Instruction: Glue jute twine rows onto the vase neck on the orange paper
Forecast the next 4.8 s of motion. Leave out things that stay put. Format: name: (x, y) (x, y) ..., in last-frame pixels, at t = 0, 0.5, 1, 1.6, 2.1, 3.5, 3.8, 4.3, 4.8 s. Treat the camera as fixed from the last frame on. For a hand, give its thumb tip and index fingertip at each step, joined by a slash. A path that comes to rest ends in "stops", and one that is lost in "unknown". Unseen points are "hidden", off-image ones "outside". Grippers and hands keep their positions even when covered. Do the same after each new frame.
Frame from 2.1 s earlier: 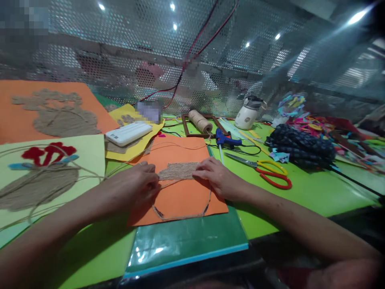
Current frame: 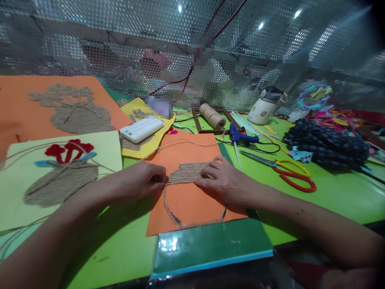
right hand: (209, 185)/(196, 184) (212, 187)/(195, 181) (211, 187)/(198, 183) (202, 186)/(187, 182) (201, 189)/(184, 184) (195, 180)/(176, 180) (193, 181)/(175, 183) (201, 184)/(181, 183) (226, 169)/(222, 173)

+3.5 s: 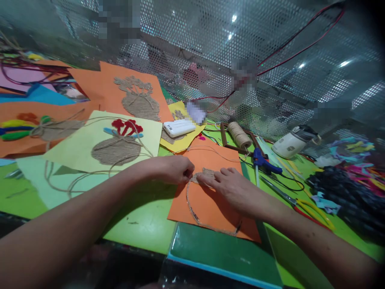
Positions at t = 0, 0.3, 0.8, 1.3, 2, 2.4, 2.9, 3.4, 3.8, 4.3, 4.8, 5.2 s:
jute twine strand: (192, 179) (192, 178) (190, 180) (190, 179) (186, 175) (190, 177) stops
left hand: (184, 178)/(185, 182) (183, 179)/(186, 183) (183, 179)/(184, 182) (183, 179)/(182, 180) (185, 173)/(178, 171) (185, 176)/(179, 172) (188, 179)/(181, 177) stops
right hand: (216, 185)/(199, 179) (214, 186)/(196, 182) (220, 192)/(201, 184) (249, 186)/(243, 188) (252, 193)/(256, 194) (242, 203)/(249, 202) (235, 189)/(239, 191) (234, 188)/(240, 189) (230, 187)/(240, 187) (230, 186)/(237, 187) (234, 188)/(235, 187) (239, 185)/(238, 185)

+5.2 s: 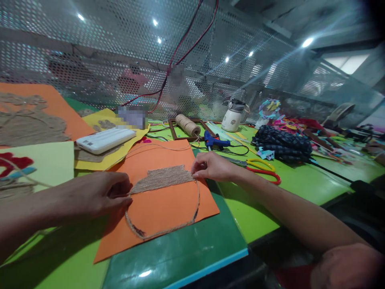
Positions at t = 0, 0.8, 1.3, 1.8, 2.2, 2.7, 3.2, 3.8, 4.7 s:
jute twine strand: (131, 194) (129, 194) (128, 193) (129, 194) (129, 194) (130, 193) (129, 194) (135, 192) (127, 160)
right hand: (194, 175)/(193, 176) (193, 178)/(196, 179) (194, 180)/(196, 180) (193, 179)/(197, 180) (197, 176)/(197, 176) (204, 182)/(198, 186) (205, 167)/(197, 170) (200, 175)/(203, 177) (196, 162)/(192, 150)

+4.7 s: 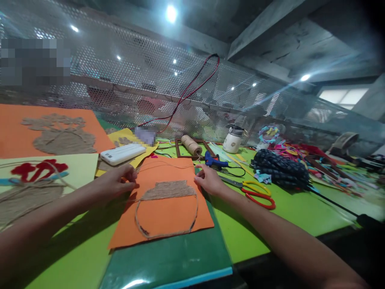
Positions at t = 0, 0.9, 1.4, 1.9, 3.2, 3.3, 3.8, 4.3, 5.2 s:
scissors with red and yellow handles: (243, 187) (243, 187) (243, 187) (243, 187) (194, 193) (195, 194) (192, 192) (193, 192) (269, 201)
jute twine strand: (138, 172) (147, 173) (143, 199) (145, 200) (146, 201) (146, 202) (147, 202) (146, 202) (145, 189)
orange paper with partly filled twine vase: (166, 197) (175, 195) stops
left hand: (140, 182)/(133, 180) (147, 190)/(144, 192) (138, 191)/(138, 195) (142, 197)/(140, 204) (142, 198)/(140, 207) (142, 198)/(140, 207) (142, 199)/(141, 206) (140, 199)/(138, 207) (141, 189)/(141, 195)
right hand: (196, 179)/(193, 168) (205, 172)/(205, 165) (211, 161)/(218, 175) (256, 194)/(240, 183) (203, 199)/(195, 194) (203, 200)/(195, 194) (198, 193)/(193, 190) (198, 195)/(192, 190) (273, 212)/(264, 198)

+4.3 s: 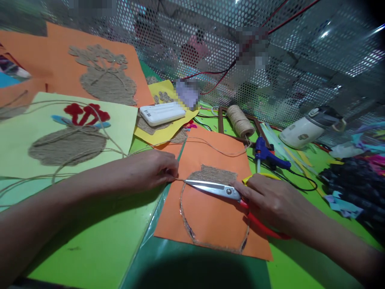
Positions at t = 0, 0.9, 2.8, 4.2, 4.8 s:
scissors with red and yellow handles: (237, 194) (342, 244) (309, 215) stops
blue hot glue gun: (267, 155) (267, 155) (267, 155) (263, 164) (225, 185)
jute twine strand: (179, 180) (180, 169) (196, 155) (187, 141) (190, 145)
left hand: (172, 175)/(170, 182) (176, 169)/(174, 172) (197, 157)/(188, 156) (187, 131)/(175, 137) (194, 153)/(180, 154)
right hand: (241, 198)/(234, 188) (346, 263)/(330, 233) (266, 153)/(256, 159) (258, 180)/(251, 172) (220, 199)/(223, 204)

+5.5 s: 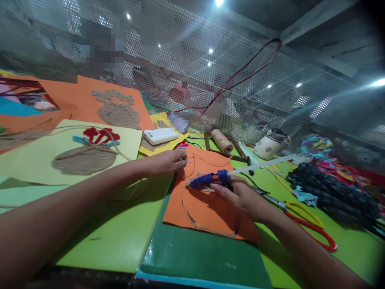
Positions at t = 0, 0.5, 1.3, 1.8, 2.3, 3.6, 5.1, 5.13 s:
blue hot glue gun: (214, 180) (214, 181) (217, 180) (221, 180) (221, 180) (234, 178) (241, 178) (241, 178)
right hand: (211, 185)/(217, 194) (212, 186)/(212, 193) (214, 186)/(216, 193) (218, 186)/(225, 194) (218, 186)/(222, 192) (231, 185)/(230, 189) (237, 185)/(247, 191) (237, 185)/(248, 191)

